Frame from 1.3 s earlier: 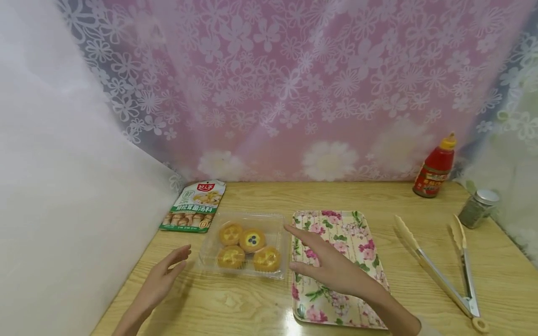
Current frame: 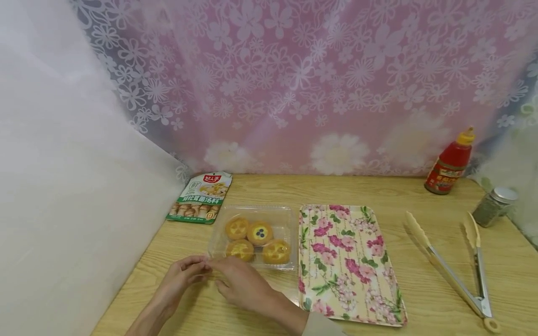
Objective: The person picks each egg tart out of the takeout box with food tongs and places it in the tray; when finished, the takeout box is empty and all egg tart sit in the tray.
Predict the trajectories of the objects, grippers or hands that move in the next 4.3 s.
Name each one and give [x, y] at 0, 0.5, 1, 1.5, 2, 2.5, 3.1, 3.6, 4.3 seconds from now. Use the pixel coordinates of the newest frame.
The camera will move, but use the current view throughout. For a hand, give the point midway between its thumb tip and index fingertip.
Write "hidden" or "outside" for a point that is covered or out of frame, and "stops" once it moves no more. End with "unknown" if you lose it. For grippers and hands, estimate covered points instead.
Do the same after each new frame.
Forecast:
right hand: [218, 270] [214, 269] [209, 271] [209, 265] [209, 263] [210, 267] [213, 260] [216, 249] [246, 202]

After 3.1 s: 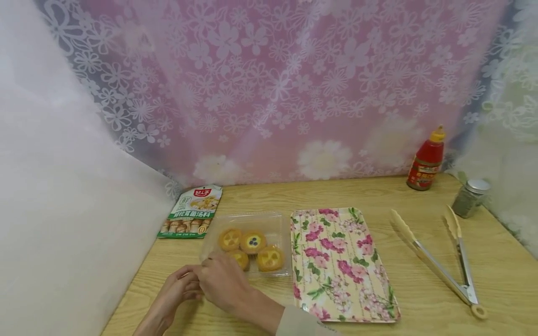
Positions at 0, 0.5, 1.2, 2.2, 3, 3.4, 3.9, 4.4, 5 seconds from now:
left hand: [210, 269] [214, 265] [213, 267] [212, 268] [212, 267] [212, 267] [212, 267] [208, 259] [205, 236]
right hand: [208, 273] [210, 262] [237, 212] [282, 168] [291, 189] [292, 195] [293, 197] [303, 195] [328, 207]

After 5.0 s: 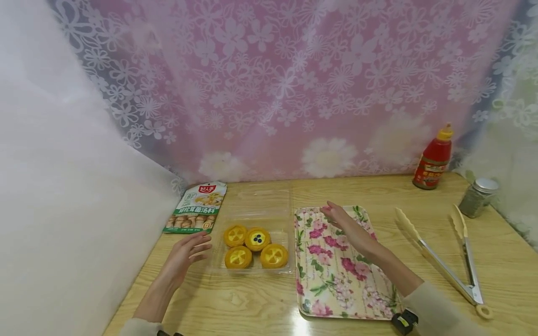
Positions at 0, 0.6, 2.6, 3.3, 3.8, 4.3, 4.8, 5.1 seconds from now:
metal tongs with cream tips: [451, 259] [451, 259] hidden [399, 235] [359, 235] [323, 235] [294, 239] [287, 242]
left hand: [210, 232] [216, 229] [221, 233] stops
right hand: [333, 205] [398, 210] unknown

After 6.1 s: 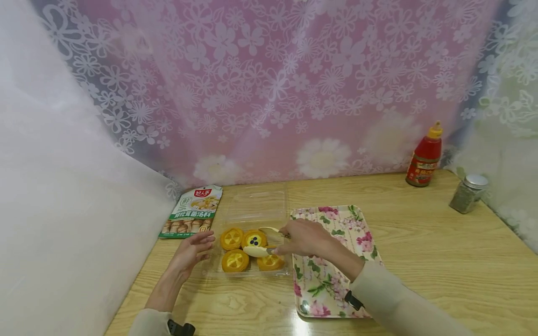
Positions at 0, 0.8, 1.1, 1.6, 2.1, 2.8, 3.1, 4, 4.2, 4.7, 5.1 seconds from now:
metal tongs with cream tips: [278, 244] [279, 240] [279, 240] [284, 234] [297, 219] [334, 213] [341, 221] [340, 230] [340, 231] [345, 227] [335, 232]
egg tart with blueberries: [254, 241] [256, 237] [256, 235] [256, 228] [270, 210] [306, 202] [314, 210] [314, 221] stops
right hand: [282, 242] [284, 240] [285, 239] [290, 233] [306, 218] [341, 211] [348, 219] [347, 229] [346, 230] [352, 226] [340, 230]

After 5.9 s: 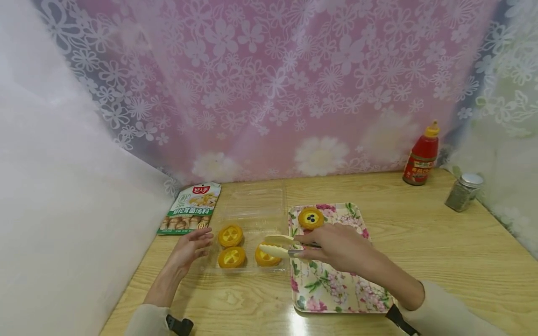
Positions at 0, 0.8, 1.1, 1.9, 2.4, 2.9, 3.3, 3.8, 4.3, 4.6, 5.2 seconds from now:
metal tongs with cream tips: [295, 248] [285, 249] [282, 246] [283, 250] [280, 250] [280, 249] [281, 247] [290, 233] [314, 223] [331, 218] [367, 211]
egg tart with yellow fruit pieces: [268, 255] [268, 255] [268, 255] [268, 255] [266, 250] [265, 249] [263, 245] [266, 230] [289, 217] [304, 212] [342, 204]
right hand: [301, 248] [297, 255] [294, 252] [294, 256] [292, 258] [291, 256] [288, 250] [298, 233] [321, 222] [337, 217] [372, 210]

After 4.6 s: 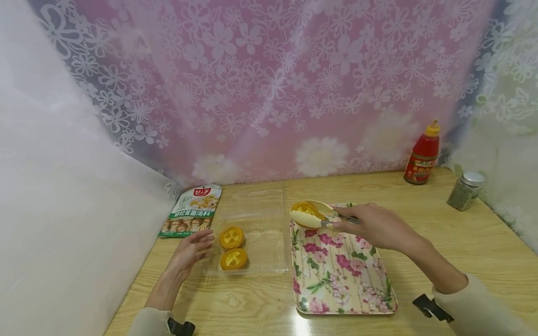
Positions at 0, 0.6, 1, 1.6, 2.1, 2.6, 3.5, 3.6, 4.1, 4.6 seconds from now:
metal tongs with cream tips: [331, 218] [368, 211] [372, 216] [367, 218] [368, 219] [367, 209] [322, 223] [314, 225] [284, 235] [272, 238]
egg tart with yellow fruit pieces: [304, 213] [342, 204] [346, 210] [344, 214] stops
right hand: [338, 218] [373, 210] [378, 215] [372, 219] [374, 218] [373, 207] [326, 220] [320, 223] [291, 235] [278, 239]

